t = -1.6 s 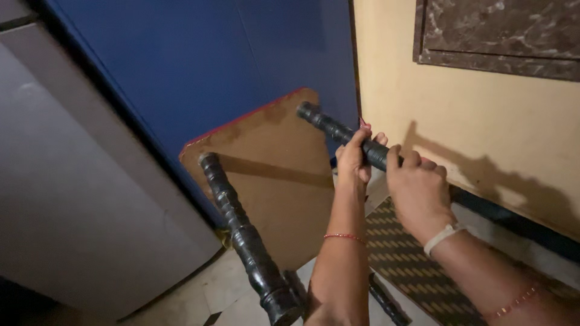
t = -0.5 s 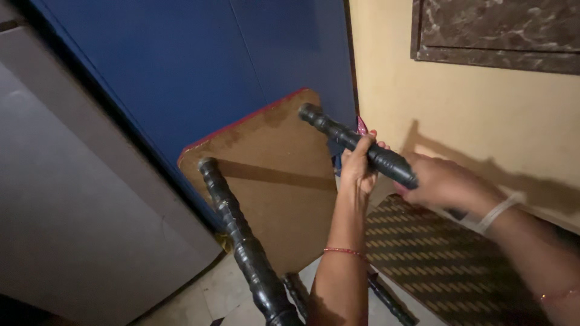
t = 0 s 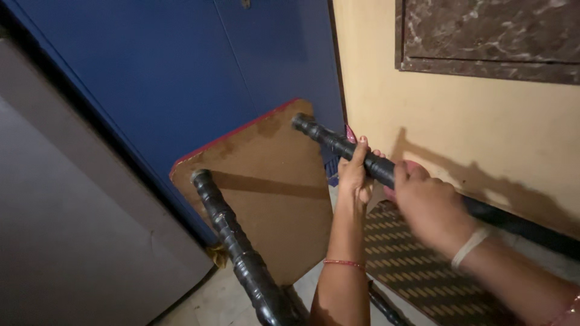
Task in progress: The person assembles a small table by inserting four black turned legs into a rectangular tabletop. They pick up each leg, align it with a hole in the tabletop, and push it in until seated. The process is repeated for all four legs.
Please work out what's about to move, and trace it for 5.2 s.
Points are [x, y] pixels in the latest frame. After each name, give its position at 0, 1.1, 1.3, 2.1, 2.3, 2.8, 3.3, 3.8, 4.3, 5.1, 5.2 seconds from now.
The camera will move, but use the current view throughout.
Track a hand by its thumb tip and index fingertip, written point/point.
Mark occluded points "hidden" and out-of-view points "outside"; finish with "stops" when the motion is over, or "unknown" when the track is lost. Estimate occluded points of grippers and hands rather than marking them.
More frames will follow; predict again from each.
left hand: [363, 137]/[364, 145] [368, 142]/[363, 144] [366, 143]/[361, 143] [344, 140]/[353, 145] [350, 141]/[354, 144] [355, 140]/[358, 146] [358, 141]/[360, 146] [355, 140]/[357, 148] [362, 145]/[356, 146] stops
right hand: [386, 188]/[404, 169] [404, 184]/[402, 167] [387, 188]/[395, 171] [400, 188]/[391, 158] [395, 199]/[396, 179] [389, 181]/[406, 162] [394, 187]/[410, 165] [408, 191]/[404, 166] [392, 190]/[400, 177] [400, 193]/[396, 167] [400, 192]/[395, 173]

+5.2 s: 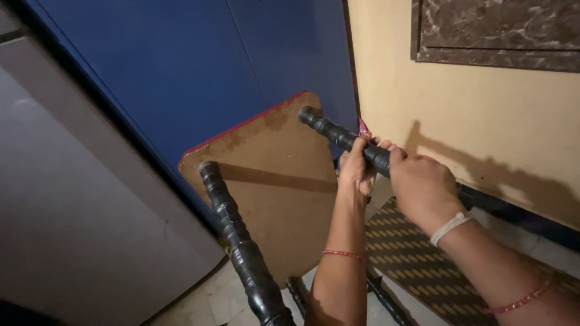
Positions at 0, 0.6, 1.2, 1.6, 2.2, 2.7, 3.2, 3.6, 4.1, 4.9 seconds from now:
long black turned leg: [365, 151] [364, 147] [364, 151] [369, 150] [394, 140] stops
left hand: [366, 136]/[368, 139] [364, 133]/[366, 137] [364, 136]/[364, 141] [359, 175]/[361, 173] [327, 292]/[321, 280] outside/[372, 318] outside/[409, 322] outside outside/[411, 304] [258, 266]/[249, 238]
right hand: [407, 184]/[402, 165] [404, 170]/[405, 161] [395, 182]/[404, 164] [411, 178]/[407, 157] [447, 219]/[425, 198] outside outside outside outside [300, 199]/[302, 179]

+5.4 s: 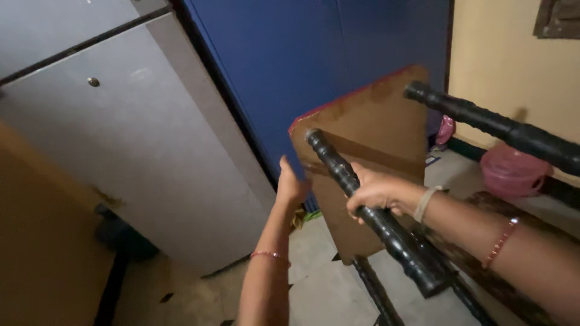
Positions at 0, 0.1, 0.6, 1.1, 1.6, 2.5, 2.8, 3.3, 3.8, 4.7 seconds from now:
patterned table with red edge: [367, 154] [363, 151] [343, 172] [331, 182] [331, 196] [327, 191] [346, 189] [329, 162] [328, 190] [328, 199]
long black turned leg: [489, 122] [489, 122] [474, 111] [456, 95] [454, 106] [446, 97] [521, 192] [464, 200] [422, 205] [414, 224]
left hand: [308, 178]/[284, 154] [307, 163]/[278, 142] [297, 163]/[286, 164] [298, 187]/[286, 185] [309, 213]/[286, 187] [309, 261]/[329, 251] [330, 253]/[332, 248] [280, 230]/[281, 228] [297, 232]/[297, 232] [314, 224]/[308, 222]
right hand: [352, 212]/[345, 179] [350, 212]/[343, 169] [373, 218]/[349, 186] [410, 196]/[380, 166] [353, 196]/[352, 159] [304, 146]/[298, 147] [352, 116]/[325, 119] [414, 93]/[410, 82] [455, 157]/[451, 141] [434, 158]/[441, 151]

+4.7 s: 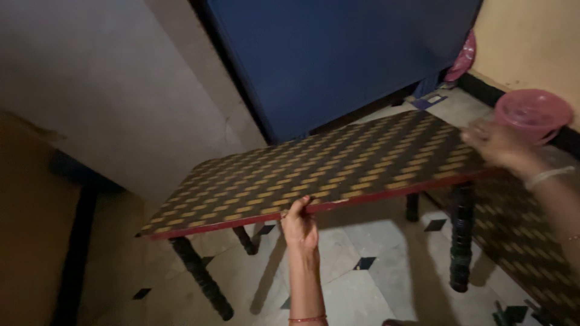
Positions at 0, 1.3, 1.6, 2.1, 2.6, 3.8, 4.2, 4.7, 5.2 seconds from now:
patterned table with red edge: [322, 172] [291, 187] [279, 178] [267, 178] stops
long black turned leg: [412, 204] [405, 232] [382, 180] [387, 201] [384, 213] stops
short black leg with bolt: hidden hidden hidden hidden hidden outside outside [446, 310] outside
left hand: [302, 200]/[296, 196] [233, 199]/[236, 189] [227, 203]/[226, 195] [240, 220]/[233, 184] [346, 290]/[354, 248] outside outside [464, 305]/[454, 306] [495, 323]/[499, 314]
right hand: [459, 135]/[467, 126] [309, 179]/[300, 167] [292, 170]/[286, 164] [299, 172]/[276, 155] [387, 248]/[371, 238] outside outside outside outside

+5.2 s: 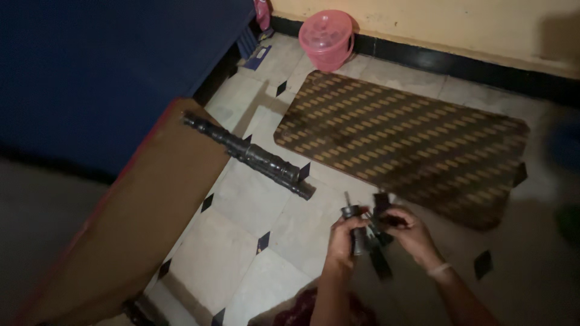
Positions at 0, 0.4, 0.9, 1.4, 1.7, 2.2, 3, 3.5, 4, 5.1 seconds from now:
short black leg with bolt: [355, 230] [337, 224] [326, 225] [318, 231] [400, 231] [468, 235] [390, 229] [435, 235] [531, 244] [575, 280]
short black leg with bolt: [383, 210] [344, 222] [333, 223] [327, 232] [416, 235] [496, 243] [410, 234] [460, 243] [564, 256] outside
short black leg with bolt: [379, 235] [379, 235] [393, 238] [400, 230] outside outside outside outside outside outside
short black leg with bolt: [381, 264] [381, 264] [381, 264] [383, 237] outside outside outside outside outside outside
left hand: [362, 220]/[365, 210] [343, 214]/[343, 200] [328, 215]/[332, 203] [324, 222]/[328, 211] [413, 225]/[419, 213] [481, 222]/[486, 217] [400, 219]/[403, 203] [449, 226]/[452, 212] [566, 241]/[564, 215] outside
right hand: [387, 227]/[385, 213] [379, 218]/[377, 205] [375, 248]/[380, 240] [378, 246]/[392, 230] [573, 246]/outside outside outside outside outside outside

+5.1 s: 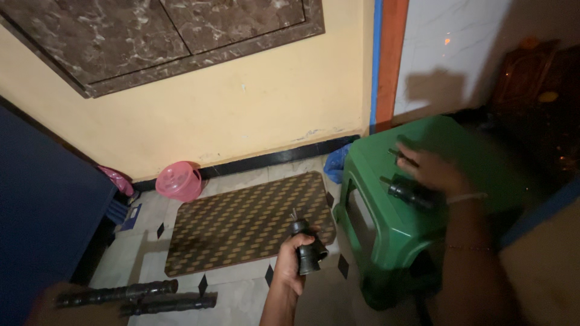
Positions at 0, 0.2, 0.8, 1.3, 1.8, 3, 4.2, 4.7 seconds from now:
short black leg with bolt: [304, 248] [304, 250] [303, 250] [302, 253] [295, 272] [258, 287] [251, 293] [251, 286]
short black leg with bolt: [316, 246] [315, 248] [315, 248] [314, 250] [306, 269] [262, 279] [287, 280] [312, 304]
short black leg with bolt: [412, 160] [409, 159] [411, 165] [409, 164] [340, 209] [331, 279] [326, 270] [326, 270]
short black leg with bolt: [410, 192] [410, 192] [409, 181] [407, 175] [334, 216] [325, 291] [319, 280] [319, 280]
left hand: [310, 237]/[318, 230] [308, 239]/[314, 232] [309, 241]/[313, 235] [307, 243]/[312, 240] [299, 261]/[302, 256] [259, 279]/[263, 270] [248, 282]/[252, 281] [249, 274]/[253, 272]
right hand: [398, 163]/[399, 141] [406, 168]/[406, 141] [400, 158]/[405, 145] [413, 193]/[400, 148] [337, 227]/[326, 188] [315, 297]/[335, 270] [281, 293]/[275, 282] [303, 278]/[314, 268]

